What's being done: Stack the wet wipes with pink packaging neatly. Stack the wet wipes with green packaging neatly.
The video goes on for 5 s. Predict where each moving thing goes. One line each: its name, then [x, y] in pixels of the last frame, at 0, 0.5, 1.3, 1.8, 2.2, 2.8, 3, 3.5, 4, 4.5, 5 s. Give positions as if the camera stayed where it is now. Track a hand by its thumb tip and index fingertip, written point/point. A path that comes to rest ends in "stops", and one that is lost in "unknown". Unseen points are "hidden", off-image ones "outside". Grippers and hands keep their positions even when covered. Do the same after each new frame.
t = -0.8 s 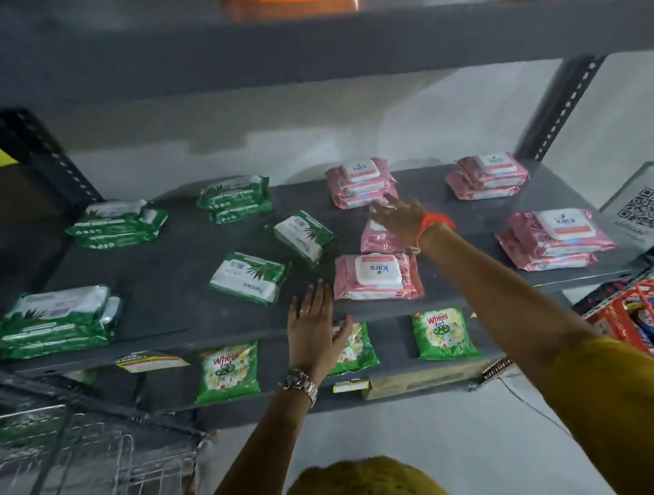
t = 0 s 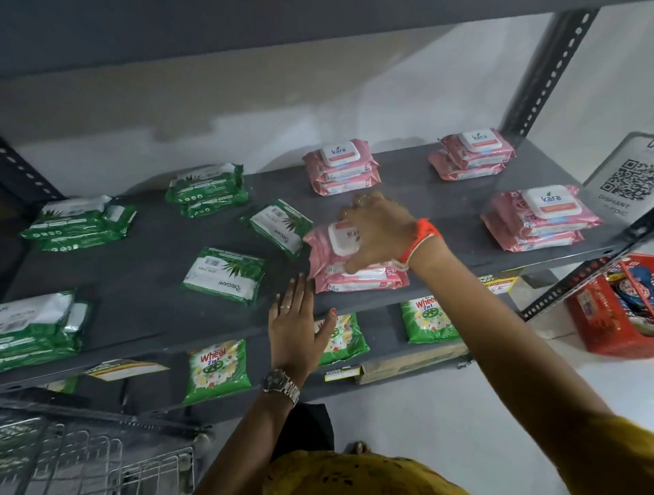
pink Kara wet wipes pack: [345, 248] [362, 250] [376, 241] [359, 231] [372, 238] stops
pink Kara wet wipes pack: [363, 277] [363, 277] [370, 270] [355, 259] [373, 271] stops
green aloe wet wipes pack: [280, 227] [280, 227] [280, 227] [280, 227] [280, 227] [280, 227] [280, 227] [262, 220] [195, 269] [205, 265] [204, 267]
green aloe wet wipes pack: [225, 275] [225, 275] [225, 275] [225, 275] [225, 275] [225, 275] [225, 275] [225, 275] [225, 275] [211, 287] [213, 299]
left hand: [331, 310]/[309, 283] [345, 213]/[335, 192] [355, 225]/[317, 231] [345, 216]/[343, 245] [361, 229]/[364, 254] [306, 238]/[276, 217] [196, 277]/[161, 261] [180, 308]/[158, 286] [157, 295]/[152, 284] [226, 234]/[215, 250] [198, 273]/[201, 304]
right hand: [336, 281]/[336, 228] [337, 296]/[347, 283] [401, 206]/[396, 223] [391, 229]/[399, 234] [409, 235]/[404, 240] [386, 204]/[398, 181] [294, 210]/[305, 192] [256, 237]/[274, 197] [204, 290]/[208, 238] [214, 291]/[207, 299] [237, 212]/[249, 238]

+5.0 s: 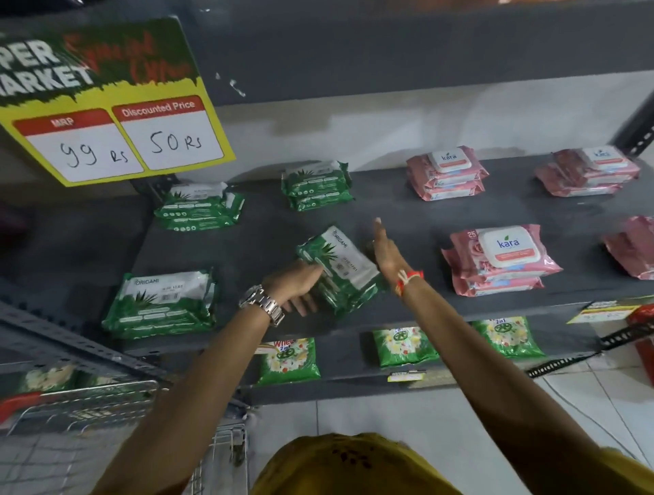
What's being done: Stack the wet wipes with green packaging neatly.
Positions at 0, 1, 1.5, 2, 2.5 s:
green aloe wet wipes pack: [340, 263] [330, 261] [327, 270] stops
left hand: [322, 267]/[321, 296] [306, 249]/[306, 276] [302, 258]/[295, 290] [302, 257]/[292, 279] [368, 266]/[348, 230]
right hand: [373, 213]/[365, 238] [352, 255]/[355, 261] [349, 263]/[352, 265] [365, 258]/[369, 258] [493, 233]/[492, 218]

